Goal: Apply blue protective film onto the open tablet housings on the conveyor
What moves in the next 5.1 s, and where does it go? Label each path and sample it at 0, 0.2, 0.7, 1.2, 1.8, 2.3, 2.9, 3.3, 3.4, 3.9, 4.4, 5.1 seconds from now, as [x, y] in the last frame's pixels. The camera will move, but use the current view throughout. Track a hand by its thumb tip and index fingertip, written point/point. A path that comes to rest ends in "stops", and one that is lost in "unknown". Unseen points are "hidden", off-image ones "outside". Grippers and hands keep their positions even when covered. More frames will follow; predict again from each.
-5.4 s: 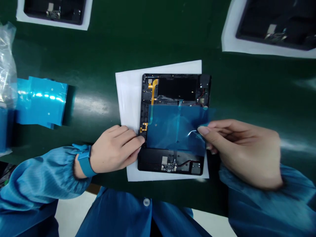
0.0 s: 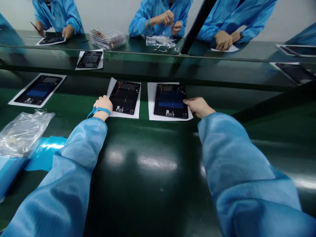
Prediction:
black open tablet housing on white paper: [125, 97] [122, 94] [120, 150] [146, 168] [145, 168] [145, 168] [145, 168] [145, 168] [145, 168] [147, 165] [147, 166] [148, 164]
blue protective film sheet: hidden hidden hidden [53, 152] [82, 201] [12, 151] [104, 211] [114, 229] [122, 223] [150, 159] [152, 168] [152, 170]
light blue backing liner: hidden hidden hidden hidden [82, 205] outside hidden hidden hidden hidden hidden hidden
left hand: [109, 100]/[107, 99] [104, 95]/[103, 94] [93, 154]/[92, 154] [69, 153]/[61, 156] [83, 223]/[79, 230] [12, 162]/outside [101, 234]/outside [109, 218]/[111, 213] [110, 219]/[111, 221] [124, 177]/[116, 180] [122, 182]/[121, 185] [124, 182]/[123, 184]

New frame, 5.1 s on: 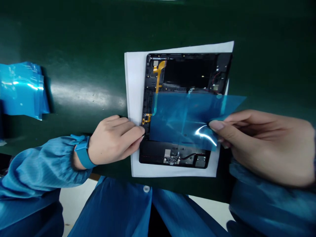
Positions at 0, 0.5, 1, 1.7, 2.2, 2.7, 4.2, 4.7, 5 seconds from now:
black open tablet housing on white paper: [183, 110] [182, 110] [181, 113] [180, 114] [180, 114] [180, 114] hidden [176, 107] [177, 110]
blue protective film sheet: [187, 118] [185, 120] [185, 118] [184, 119] [184, 119] [183, 118] [181, 114] [182, 113] [179, 112]
right hand: [208, 122]/[214, 123] [205, 123]/[212, 125] [204, 123]/[210, 124] [203, 122]/[209, 125] [203, 123]/[210, 126] [205, 122]/[210, 116] [155, 143]/[154, 119] [153, 153]/[160, 126] [183, 127]/[188, 107]

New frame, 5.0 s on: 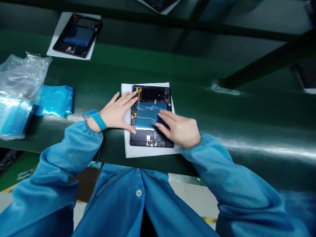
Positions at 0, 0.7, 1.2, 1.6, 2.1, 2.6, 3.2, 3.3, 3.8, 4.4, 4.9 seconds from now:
black open tablet housing on white paper: [152, 116] [151, 117] [151, 117] [148, 116] [143, 115] [156, 118] [186, 117] [180, 104] [157, 35] [128, 37] [128, 37]
blue protective film sheet: [152, 115] [153, 117] [152, 115] [147, 115] [146, 115] [156, 116] [185, 114] [179, 103] [157, 35] [129, 37] [129, 37]
stack of blue film sheets: [55, 101] [55, 101] [55, 101] [55, 101] [55, 101] [55, 101] [55, 101] [55, 101] [55, 101] [55, 100] [74, 98]
right hand: [154, 122]/[156, 113] [162, 127]/[160, 120] [166, 138]/[164, 127] [145, 126]/[147, 111] [143, 136]/[144, 121] [170, 120]/[172, 110] [167, 121]/[172, 107] [166, 119]/[166, 114] [177, 51]/[176, 63] [130, 88]/[129, 80] [87, 100]/[90, 89]

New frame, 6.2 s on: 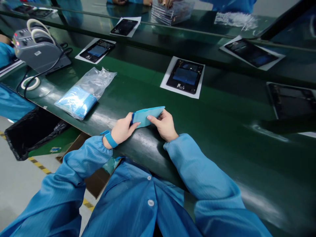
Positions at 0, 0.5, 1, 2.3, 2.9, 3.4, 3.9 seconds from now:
stack of blue film sheets: [148, 117] [147, 118] [156, 122] [153, 116] [154, 119] [156, 120] [150, 113]
left hand: [138, 123]/[135, 117] [142, 120]/[135, 127] [150, 117]/[143, 126] [144, 118]/[143, 110] [148, 123]/[146, 121] [149, 126]/[147, 122] [144, 121]/[139, 129]
right hand: [147, 116]/[151, 113] [154, 116]/[150, 112] [158, 116]/[147, 115] [157, 113]/[149, 110] [158, 114]/[151, 113] [159, 115]/[149, 113] [152, 111]/[149, 110]

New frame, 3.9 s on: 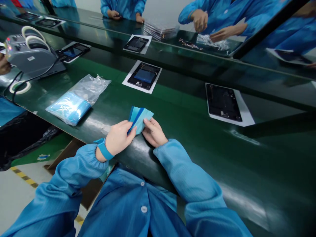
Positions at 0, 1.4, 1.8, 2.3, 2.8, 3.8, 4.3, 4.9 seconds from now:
black open tablet housing on white paper: [223, 103] [223, 103] [223, 103] [223, 103] [223, 103] [188, 89] [184, 109] [177, 141]
stack of blue film sheets: [140, 120] [136, 113] [137, 114] [137, 114] [135, 115] [104, 107] [109, 113] [111, 114]
blue protective film sheet: hidden hidden hidden hidden hidden hidden [110, 112] [128, 121]
left hand: [136, 127]/[131, 134] [127, 119]/[114, 125] [124, 117]/[117, 127] [117, 112]/[114, 127] [123, 113]/[121, 104] [118, 108]/[114, 110] [118, 112]/[111, 112] [123, 110]/[114, 117]
right hand: [143, 118]/[141, 117] [144, 113]/[141, 115] [146, 113]/[142, 115] [147, 113]/[143, 114] [144, 115]/[140, 116] [206, 96]/[214, 94] unknown

